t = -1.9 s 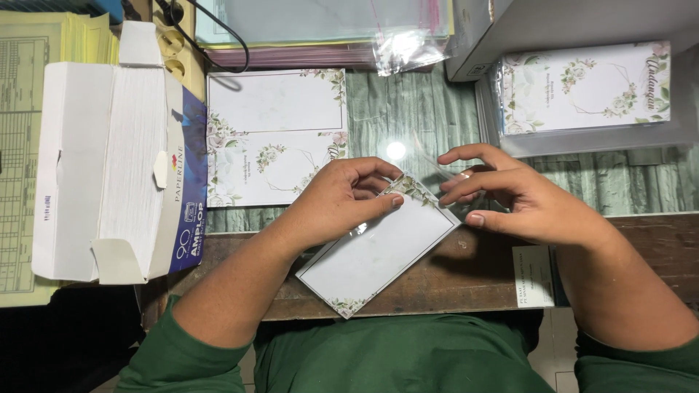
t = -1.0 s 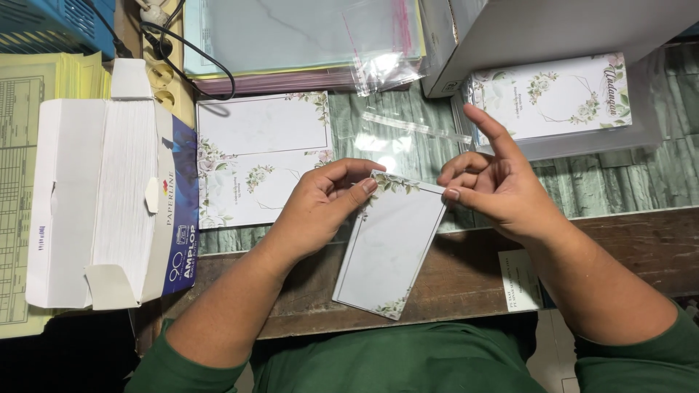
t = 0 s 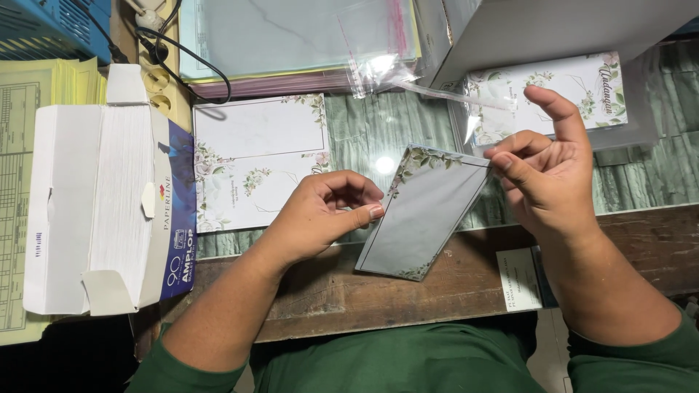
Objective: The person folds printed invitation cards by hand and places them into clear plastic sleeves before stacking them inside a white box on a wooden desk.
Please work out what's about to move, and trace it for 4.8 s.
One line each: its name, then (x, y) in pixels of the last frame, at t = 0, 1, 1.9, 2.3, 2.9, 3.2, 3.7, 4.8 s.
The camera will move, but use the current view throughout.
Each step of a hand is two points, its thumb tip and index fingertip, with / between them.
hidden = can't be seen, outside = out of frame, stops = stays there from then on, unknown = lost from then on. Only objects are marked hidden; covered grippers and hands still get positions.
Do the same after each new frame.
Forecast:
floral invitation card in clear sleeve: (424, 214) (359, 269) (480, 209) (543, 98) (549, 96) (544, 99) stops
left hand: (380, 213)/(379, 199) (372, 245)/(378, 225) (335, 163)/(359, 169) (349, 174)/(373, 183) (360, 179)/(381, 191) (365, 183)/(384, 194) (331, 221)/(316, 204) (291, 225)/(293, 205)
right hand: (498, 156)/(530, 93) (422, 261)/(421, 255) (581, 214)/(578, 203) (626, 126)/(619, 115) (609, 124)/(592, 98) (597, 142)/(583, 101) (468, 169)/(462, 153) (358, 168)/(338, 154)

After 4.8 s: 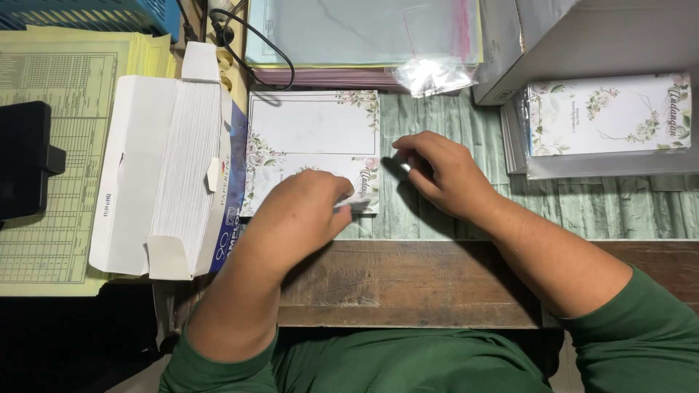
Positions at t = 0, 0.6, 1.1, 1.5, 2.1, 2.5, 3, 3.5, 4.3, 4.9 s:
floral invitation card: (312, 155) (388, 173) (458, 223) (463, 212) (430, 207) (431, 207) (431, 206) (439, 209) (447, 217) (495, 263)
clear plastic sleeve: hidden hidden hidden hidden hidden hidden hidden hidden (469, 50) (478, 113)
left hand: (344, 214)/(346, 195) (337, 137)/(350, 148) (410, 193)/(394, 160) (427, 242)/(430, 212) (397, 188)/(408, 189) (428, 246)/(427, 215) (426, 264)/(428, 213) (443, 214)/(439, 189) (435, 70)/(439, 73) (472, 81)/(435, 62)
right hand: (412, 165)/(395, 149) (471, 172)/(537, 77) (495, 207)/(525, 123) (510, 183)/(524, 134) (448, 227)/(440, 200) (448, 206)/(444, 170) (453, 208)/(447, 153) (454, 210)/(461, 152) (460, 205)/(457, 156) (514, 252)/(499, 250)

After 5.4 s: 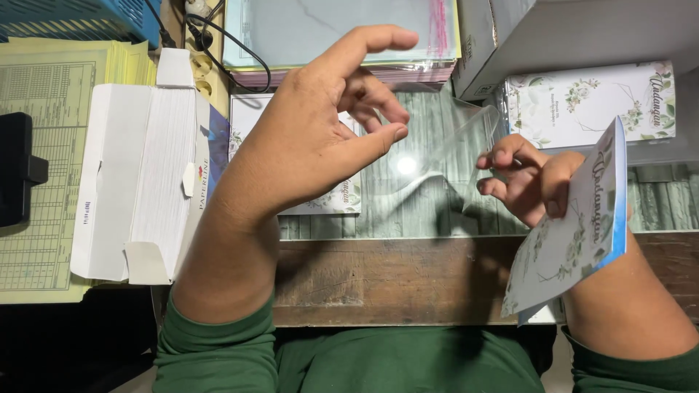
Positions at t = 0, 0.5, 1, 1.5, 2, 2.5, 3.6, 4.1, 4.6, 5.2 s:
floral invitation card: (570, 224) (529, 187) (490, 198) (518, 207) (540, 193) (551, 199) (506, 187) (489, 191) (493, 187) (596, 70)
clear plastic sleeve: (428, 147) (403, 121) (393, 129) (387, 72) (457, 122) (458, 134) (448, 147) (423, 153) (438, 142) (428, 164)
left hand: (396, 130)/(414, 48) (366, 91)/(374, 15) (374, 82)/(385, 28) (366, 47)/(361, 21) (416, 82)/(411, 77) (416, 92)/(415, 86) (427, 205)/(451, 87) (412, 92)/(433, 105) (426, 109)/(429, 98) (437, 137)/(440, 109)
right hand: (547, 210)/(555, 220) (541, 182)/(524, 188) (503, 188)/(488, 187) (532, 182)/(514, 192) (563, 171)/(542, 167) (559, 174)/(540, 166) (531, 177)/(496, 153) (518, 181)/(497, 158) (529, 181)/(515, 164) (637, 114)/(663, 100)

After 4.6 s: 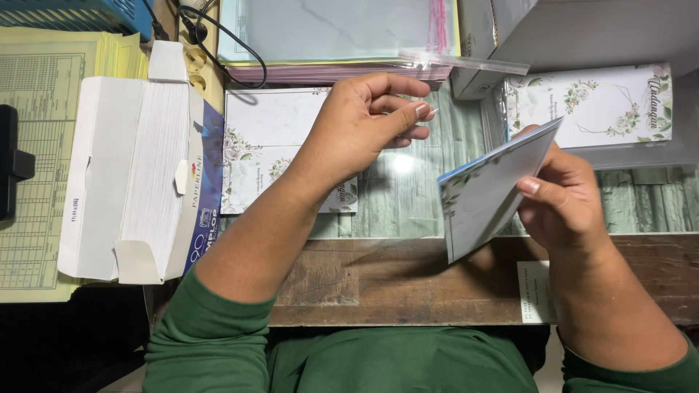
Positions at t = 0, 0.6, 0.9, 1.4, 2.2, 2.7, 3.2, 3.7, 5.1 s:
floral invitation card: (491, 188) (596, 71) (582, 77) (571, 86) (526, 109) (510, 125) (458, 154) (414, 186) (414, 187)
clear plastic sleeve: (437, 142) (427, 164) (418, 171) (416, 177) (439, 168) (437, 169) (425, 169) (414, 186) (414, 190)
left hand: (426, 108)/(429, 96) (436, 136)/(439, 108) (439, 132)/(444, 118) (431, 126)/(439, 129) (441, 146)/(447, 109) (431, 153)/(445, 126) (434, 149)/(451, 124) (440, 152)/(457, 128) (445, 156)/(447, 129)
right hand: (528, 183)/(514, 165) (637, 116)/(662, 102) (615, 114)/(648, 92) (601, 115)/(626, 99) (525, 144)/(606, 81) (589, 122)/(629, 97) (541, 148)/(558, 128) (507, 177)/(505, 153) (500, 180)/(504, 162)

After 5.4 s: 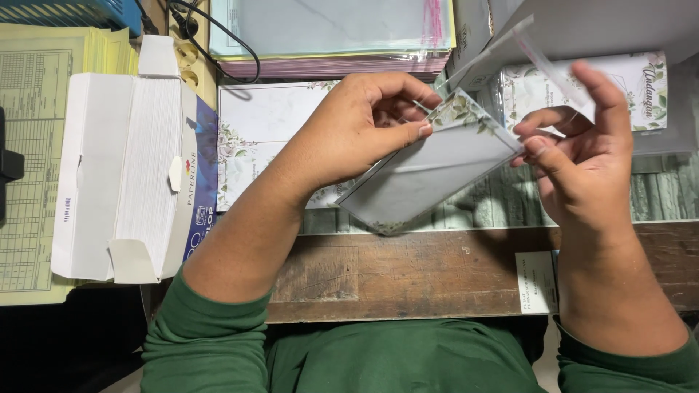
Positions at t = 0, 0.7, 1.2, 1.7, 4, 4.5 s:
floral invitation card: (428, 166) (494, 106) (485, 110) (487, 112) hidden (600, 95)
clear plastic sleeve: (430, 164) (494, 106) (485, 110) (487, 112) hidden (601, 109)
left hand: (432, 128)/(440, 108) (430, 123)/(438, 93) (425, 129)/(439, 93) (427, 128)/(438, 100) (428, 189)/(444, 158) (359, 177)/(373, 154)
right hand: (527, 144)/(579, 74) (522, 134)/(549, 104) (517, 143)/(532, 106) (512, 144)/(526, 113) unknown

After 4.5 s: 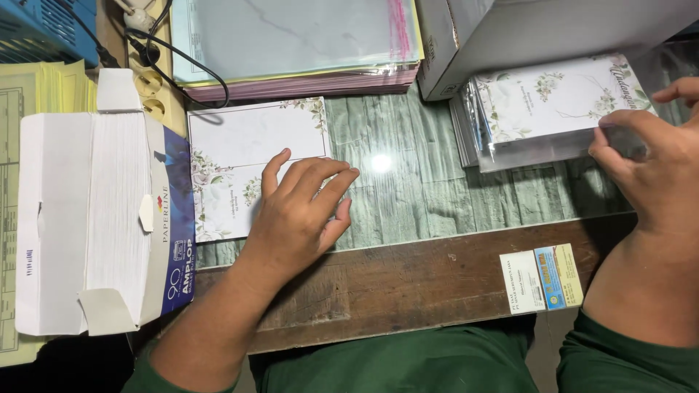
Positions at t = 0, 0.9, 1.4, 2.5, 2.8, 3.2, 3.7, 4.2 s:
floral invitation card: (566, 98) (552, 101) (545, 105) stops
clear plastic sleeve: (568, 111) (552, 112) (546, 114) stops
floral invitation card: (257, 164) (257, 164) (257, 164) (256, 179) (366, 204) (404, 200) (411, 206) (382, 206)
left hand: (340, 198)/(352, 176) (324, 196)/(328, 172) (315, 205)/(312, 176) (314, 210)/(322, 203) (301, 217)/(288, 181) (334, 189)/(306, 145) (374, 244)/(373, 225) (357, 233)/(363, 218)
right hand: (603, 125)/(608, 119) (527, 147)/(537, 104) (521, 147)/(532, 105) (430, 225)/(431, 194) (441, 229)/(459, 134) (458, 194)/(483, 131) (481, 187)/(478, 175) (411, 230)/(400, 211)

